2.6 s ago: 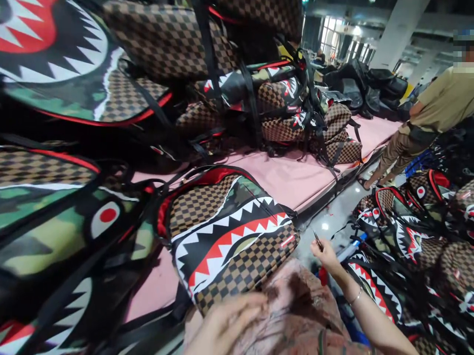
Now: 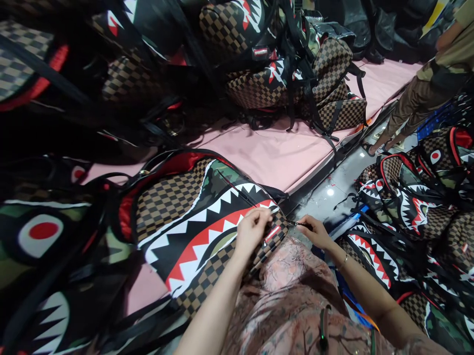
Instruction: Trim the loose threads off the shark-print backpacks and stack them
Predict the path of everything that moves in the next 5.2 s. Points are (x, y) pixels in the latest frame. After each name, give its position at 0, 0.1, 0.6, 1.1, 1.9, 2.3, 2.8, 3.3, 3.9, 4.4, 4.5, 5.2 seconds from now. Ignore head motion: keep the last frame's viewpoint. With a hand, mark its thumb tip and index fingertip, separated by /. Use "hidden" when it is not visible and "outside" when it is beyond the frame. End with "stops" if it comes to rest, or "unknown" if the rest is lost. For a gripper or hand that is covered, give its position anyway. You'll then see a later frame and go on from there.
shark-print checkered backpack: (204, 227) (203, 227) (203, 229) (201, 229) (196, 233) (194, 233) (190, 237) (187, 240) (185, 243) (188, 239) (193, 237) (197, 234)
thread snips with red ribbon: (298, 225) (297, 223) (290, 220) (291, 219) (277, 232) (278, 237) (281, 242) (283, 251) (279, 250) (292, 218) stops
left hand: (266, 213)/(270, 223) (256, 216)/(260, 224) (260, 239)/(261, 246) (256, 241)/(259, 249) (256, 243)/(257, 253) (256, 242)/(257, 251) (255, 242)/(258, 249) (254, 243)/(259, 248) (254, 246)/(260, 249) (253, 277)/(253, 256) (247, 275)/(244, 251) (246, 276)/(246, 252)
right hand: (297, 227)/(295, 227) (298, 226)/(295, 223) (290, 223)/(286, 221) (293, 221)/(289, 218) (281, 231)/(275, 231) (284, 238)/(279, 234) (284, 243)/(279, 238) (286, 256)/(284, 249) (276, 253)/(277, 252) (293, 220)/(299, 217) (293, 221)/(298, 217) (291, 221)/(294, 216)

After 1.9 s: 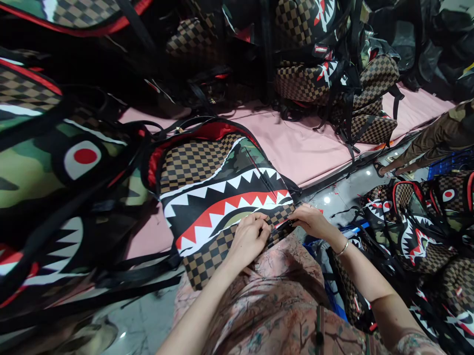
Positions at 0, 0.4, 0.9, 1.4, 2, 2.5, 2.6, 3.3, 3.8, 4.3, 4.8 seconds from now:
thread snips with red ribbon: (289, 223) (289, 227) (291, 233) (290, 242) (288, 240) (306, 213) (305, 214) (303, 212) (297, 212) (296, 212) (290, 217)
left hand: (270, 227)/(268, 237) (268, 226)/(267, 235) (268, 225)/(268, 233) (267, 226)/(270, 233) (268, 229)/(271, 234) (260, 258)/(265, 238) (253, 254)/(257, 231) (252, 255)/(257, 233) (249, 256)/(257, 233) stops
right hand: (293, 223)/(287, 221) (294, 230)/(290, 225) (294, 235)/(290, 228) (293, 248)/(292, 241) (285, 242)/(284, 242) (307, 216)/(311, 215) (306, 217)/(310, 214) (305, 216)/(308, 212) (294, 220)/(297, 216) (293, 221)/(296, 216) (285, 226)/(289, 221)

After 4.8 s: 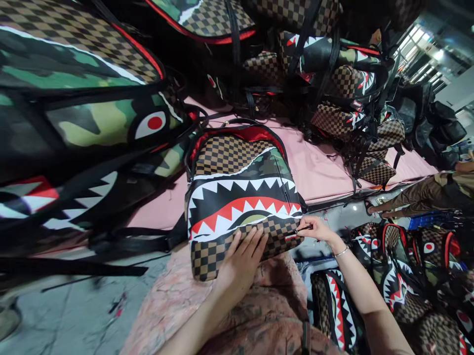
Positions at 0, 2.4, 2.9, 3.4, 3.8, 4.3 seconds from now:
shark-print checkered backpack: (243, 199) (231, 224) (252, 197) (263, 197) (262, 191) (256, 197)
thread snips with red ribbon: (303, 228) (282, 166) (346, 215) (318, 219) (283, 233) (265, 228)
left hand: (257, 254)/(269, 237) (221, 281)/(249, 260) (236, 229)/(247, 214) (229, 279)/(227, 276) (151, 226)/(162, 223) (207, 235)/(205, 224)
right hand: (298, 235)/(300, 232) (283, 165)/(284, 165) (349, 212)/(347, 209) (323, 221)/(321, 215) (285, 231)/(283, 223) (264, 232)/(261, 223)

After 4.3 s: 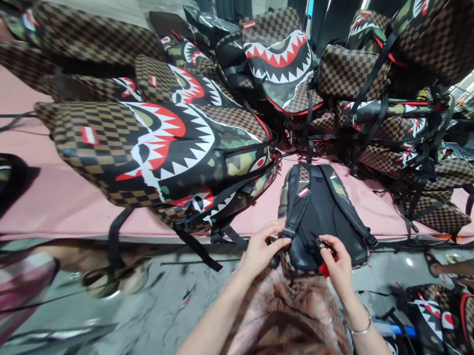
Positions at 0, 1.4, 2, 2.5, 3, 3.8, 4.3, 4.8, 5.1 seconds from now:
shark-print checkered backpack: (320, 217) (325, 222) stops
thread snips with red ribbon: (324, 246) (307, 242) (285, 216) (297, 228) (290, 234) (288, 235) (297, 236) (303, 242) (289, 252)
left hand: (288, 240)/(286, 231) (294, 257)/(291, 248) (288, 247)/(270, 231) (277, 244)/(279, 242) (279, 244)/(282, 242) (282, 244)/(285, 243) (285, 248)/(284, 242) (278, 245)/(278, 241) (276, 242)/(277, 238)
right hand: (323, 248)/(321, 240) (317, 244)/(312, 243) (284, 222)/(283, 219) (303, 228)/(300, 225) (297, 234)/(293, 233) (294, 233)/(292, 233) (292, 238)/(286, 230) (299, 238)/(297, 239) (278, 255)/(278, 254)

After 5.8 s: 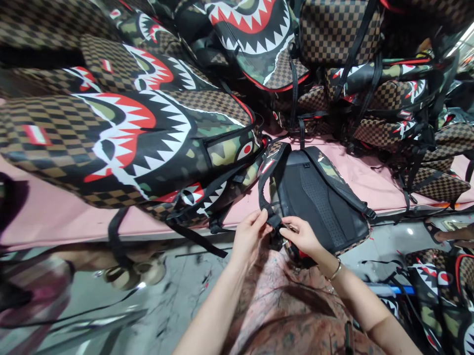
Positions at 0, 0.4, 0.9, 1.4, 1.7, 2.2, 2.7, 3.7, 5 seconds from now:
thread snips with red ribbon: (289, 228) (282, 230) (274, 239) (288, 233) (299, 231) (294, 234) (289, 232) (301, 226) (292, 231)
left hand: (270, 212)/(270, 214) (268, 234)/(263, 225) (265, 234)/(264, 235) (267, 225)/(269, 236) (278, 239)/(276, 236) (277, 238)/(277, 236) (279, 237)/(278, 235) (283, 237)/(281, 232) (273, 225)/(266, 233)
right hand: (281, 231)/(280, 226) (274, 233)/(276, 232) (277, 240)/(270, 237) (279, 236)/(282, 233) (295, 234)/(293, 230) (298, 236)/(294, 234) (296, 233)/(293, 232) (300, 225)/(298, 227) (295, 235)/(292, 229)

